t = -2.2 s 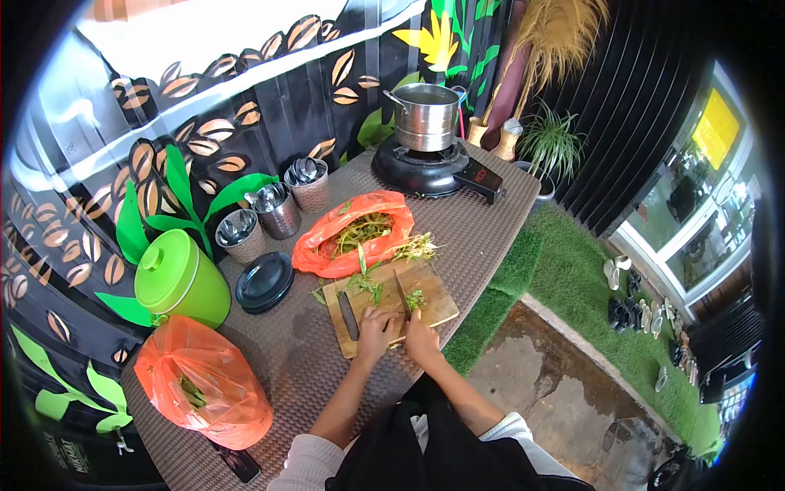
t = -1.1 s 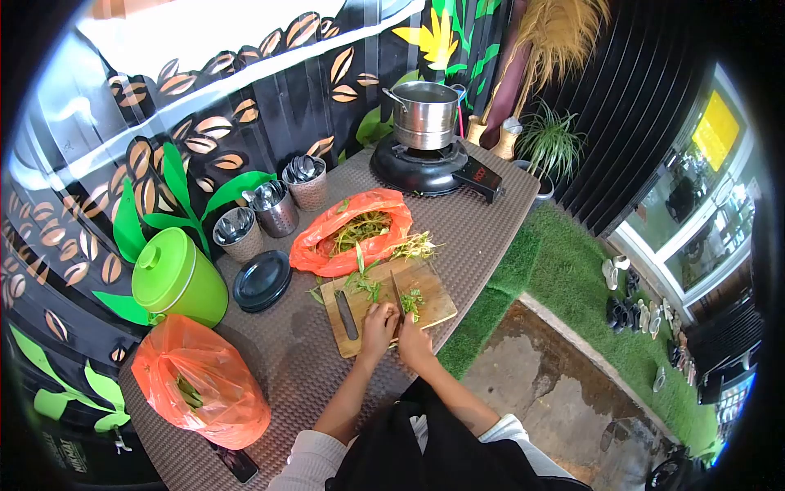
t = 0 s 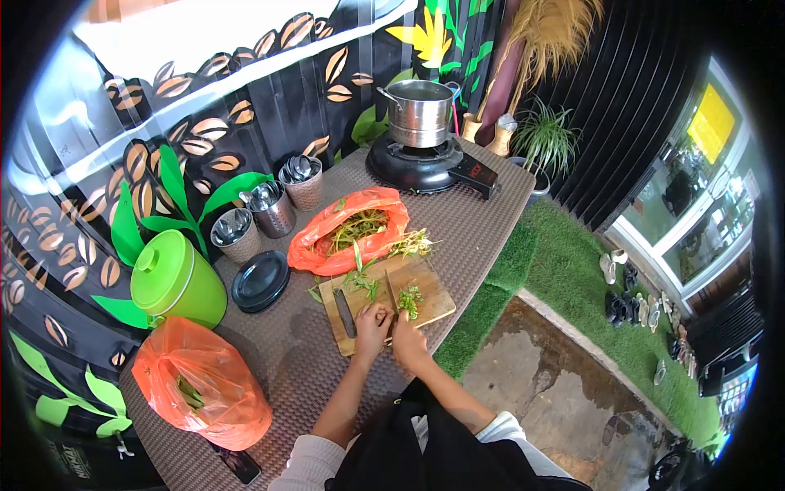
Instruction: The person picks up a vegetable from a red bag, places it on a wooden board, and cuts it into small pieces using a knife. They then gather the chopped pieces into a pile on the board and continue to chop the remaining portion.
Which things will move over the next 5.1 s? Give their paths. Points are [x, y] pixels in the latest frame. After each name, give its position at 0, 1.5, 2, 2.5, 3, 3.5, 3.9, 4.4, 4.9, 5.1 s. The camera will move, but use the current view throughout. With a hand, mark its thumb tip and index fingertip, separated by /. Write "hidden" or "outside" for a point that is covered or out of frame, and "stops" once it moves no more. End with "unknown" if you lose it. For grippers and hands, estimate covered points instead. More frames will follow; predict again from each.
kitchen knife: [392, 298] [400, 294] [399, 292] [399, 292] [399, 292] [401, 293] [402, 296] [407, 297] stops
green vegetable stem: [372, 288] [372, 288] [372, 288] [372, 288] [368, 290] [380, 299] [386, 319] [401, 313] stops
left hand: [390, 311]/[387, 309] [388, 310]/[383, 309] [400, 308]/[396, 307] [366, 293]/[363, 292] [360, 291]/[359, 292] [377, 293]/[377, 289] [392, 316]/[390, 310] [400, 314]/[400, 311] [395, 317]/[396, 313] [400, 314]/[403, 310]
right hand: [395, 323]/[404, 319] [405, 318]/[413, 312] [400, 315]/[411, 311] [404, 316]/[413, 305] [405, 314]/[414, 307] [405, 315]/[415, 311] [407, 316]/[417, 308] [420, 315]/[424, 309] [422, 323]/[431, 317] [419, 322]/[427, 315]

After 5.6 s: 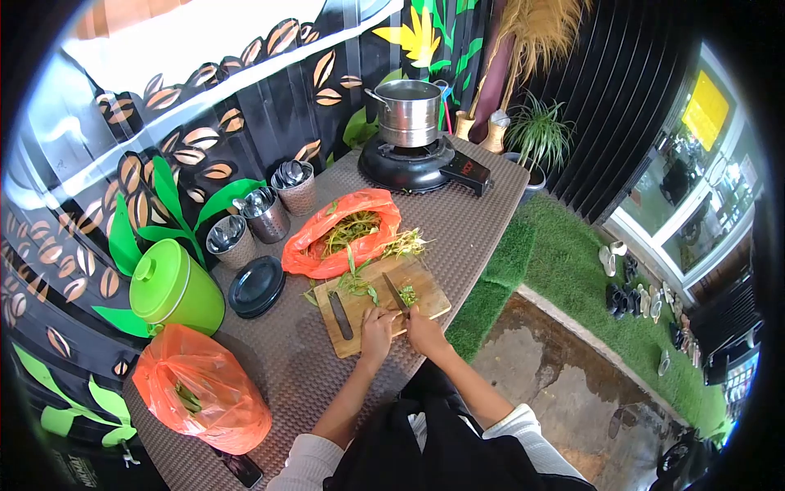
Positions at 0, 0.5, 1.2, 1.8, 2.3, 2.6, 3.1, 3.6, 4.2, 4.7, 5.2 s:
right hand: [409, 320]/[414, 313] [404, 323]/[410, 319] [398, 321]/[407, 317] [397, 323]/[406, 318] [398, 323]/[405, 318] [409, 322]/[415, 312] [404, 317]/[412, 309] [402, 323]/[409, 315] [398, 319]/[407, 310] [396, 323]/[403, 316] [392, 320]/[400, 316]

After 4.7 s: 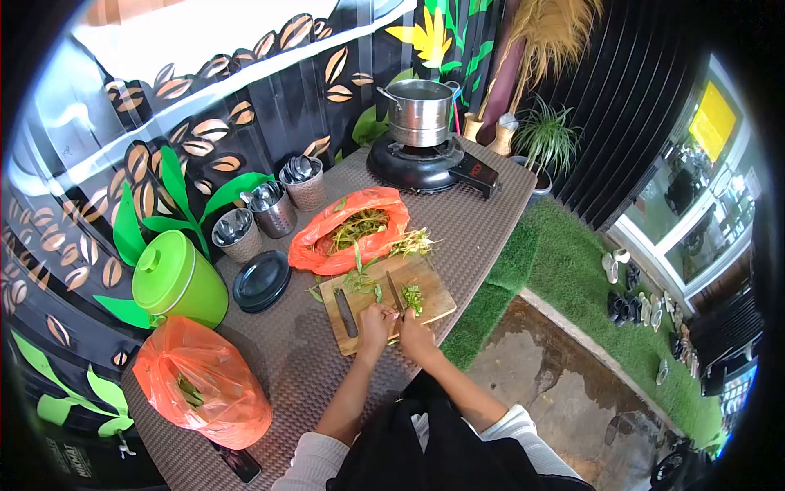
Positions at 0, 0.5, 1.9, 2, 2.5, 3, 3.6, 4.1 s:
green vegetable stem: [378, 292] [378, 292] [375, 293] [375, 294] [388, 309] [388, 314] stops
left hand: [394, 311]/[392, 308] [391, 312]/[391, 310] [372, 302]/[377, 297] [373, 306]/[379, 301] [389, 308]/[388, 305] stops

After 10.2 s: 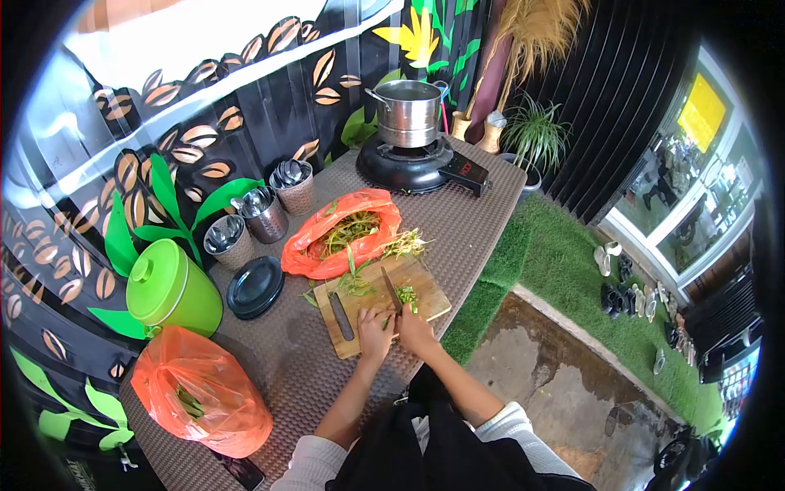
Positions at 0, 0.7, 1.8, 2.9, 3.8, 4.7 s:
right hand: [400, 316]/[408, 311] [393, 324]/[403, 321] [398, 324]/[406, 319] [393, 325]/[403, 317] [389, 329]/[400, 326] [403, 321]/[414, 314]

